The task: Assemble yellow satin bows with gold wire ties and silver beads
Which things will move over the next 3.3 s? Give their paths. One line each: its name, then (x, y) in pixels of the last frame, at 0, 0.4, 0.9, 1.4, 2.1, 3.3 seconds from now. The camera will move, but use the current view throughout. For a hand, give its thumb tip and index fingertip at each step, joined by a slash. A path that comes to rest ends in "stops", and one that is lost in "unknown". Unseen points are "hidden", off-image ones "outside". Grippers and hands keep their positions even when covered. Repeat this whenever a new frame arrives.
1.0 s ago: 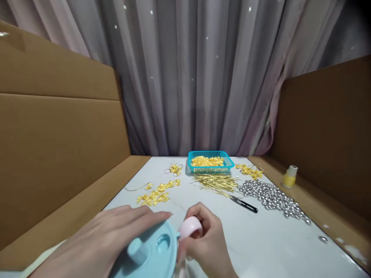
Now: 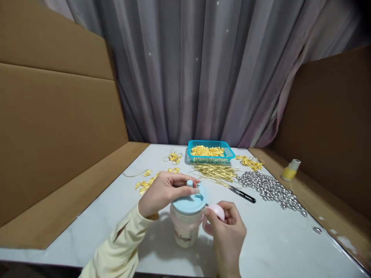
pink and cream cup with blue lid: (188, 215) (189, 213) (191, 214) (193, 210) (196, 208) (191, 215)
light blue straw cap: (190, 185) (188, 188) (192, 190) (190, 188) (192, 187) (153, 165)
left hand: (198, 191)/(199, 188) (190, 194)/(193, 182) (194, 192)/(200, 186) (193, 218)/(200, 176) (194, 218)/(205, 179) (151, 156)/(152, 158)
right hand: (204, 207)/(215, 213) (203, 212)/(215, 216) (204, 213)/(214, 217) (208, 214)/(209, 197) (204, 215)/(206, 189) (212, 213)/(213, 213)

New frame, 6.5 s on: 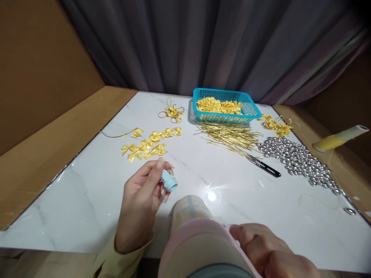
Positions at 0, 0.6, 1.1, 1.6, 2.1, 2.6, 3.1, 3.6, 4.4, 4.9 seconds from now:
light blue straw cap: (169, 181) (153, 176) (155, 176) (156, 175) (156, 176) (156, 176) (156, 175) (157, 176) (157, 176) (167, 170)
left hand: (163, 161)/(169, 169) (160, 162)/(156, 164) (161, 163)/(158, 164) (161, 163)/(159, 165) (162, 163)/(161, 164) (162, 164)/(161, 165) (164, 164)/(161, 165) (164, 165)/(162, 165) (164, 165)/(162, 165) (163, 163)/(164, 162)

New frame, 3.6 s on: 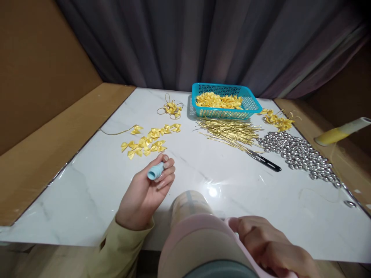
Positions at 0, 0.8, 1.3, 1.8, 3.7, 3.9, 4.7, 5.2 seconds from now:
pink and cream cup with blue lid: (201, 240) (202, 238) (201, 239) (202, 239) (205, 245) (199, 246) (195, 222) (196, 226)
light blue straw cap: (155, 171) (155, 172) (165, 166) (170, 168) (157, 169) hidden hidden hidden
left hand: (162, 161)/(160, 161) (163, 161)/(160, 161) (162, 159)/(162, 158) (164, 160)/(167, 158) (149, 159)/(147, 156) unknown
right hand: (260, 259)/outside (250, 250)/outside (254, 251)/outside (261, 252)/outside (272, 270)/(265, 271) (254, 262)/(249, 249) (234, 212)/(241, 225) (237, 212)/(243, 224)

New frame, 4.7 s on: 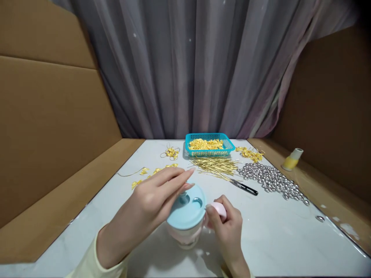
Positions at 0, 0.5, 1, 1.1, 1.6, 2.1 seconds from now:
light blue straw cap: (183, 193) (187, 194) (193, 196) (193, 197) (186, 198) (186, 192)
left hand: (189, 194)/(196, 176) (186, 204)/(201, 185) (189, 191)/(202, 179) (190, 192)/(205, 178) (189, 194)/(199, 174) (192, 194)/(197, 193)

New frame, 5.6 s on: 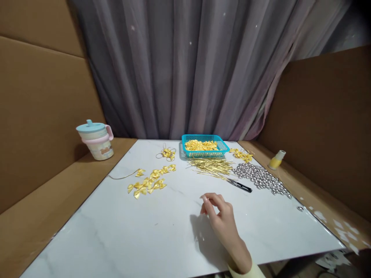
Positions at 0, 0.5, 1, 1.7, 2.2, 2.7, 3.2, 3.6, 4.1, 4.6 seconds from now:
yellow satin bow: hidden hidden hidden (192, 188) (224, 197) (225, 200) (196, 196) (195, 199) stops
right hand: (205, 199)/(201, 204) (148, 198)/(148, 195) (137, 189)/(137, 188) (201, 189)/(203, 181) (239, 196)/(239, 194) (238, 196)/(237, 193) (256, 176)/(254, 176) (253, 177)/(253, 178) (252, 154)/(253, 155) (212, 168)/(210, 170)

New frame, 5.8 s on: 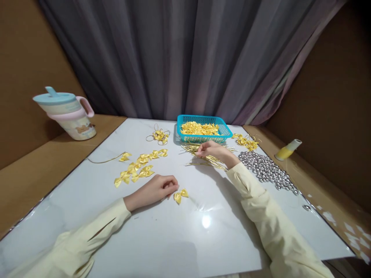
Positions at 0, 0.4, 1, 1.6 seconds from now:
gold wire tie: (196, 163) (202, 167) (186, 194) (183, 183)
left hand: (180, 187)/(176, 194) (179, 173)/(180, 166) (181, 180)/(180, 186) (185, 179)/(182, 186)
right hand: (198, 155)/(200, 155) (190, 161)/(193, 161) (177, 170)/(182, 172) (191, 170)/(189, 171)

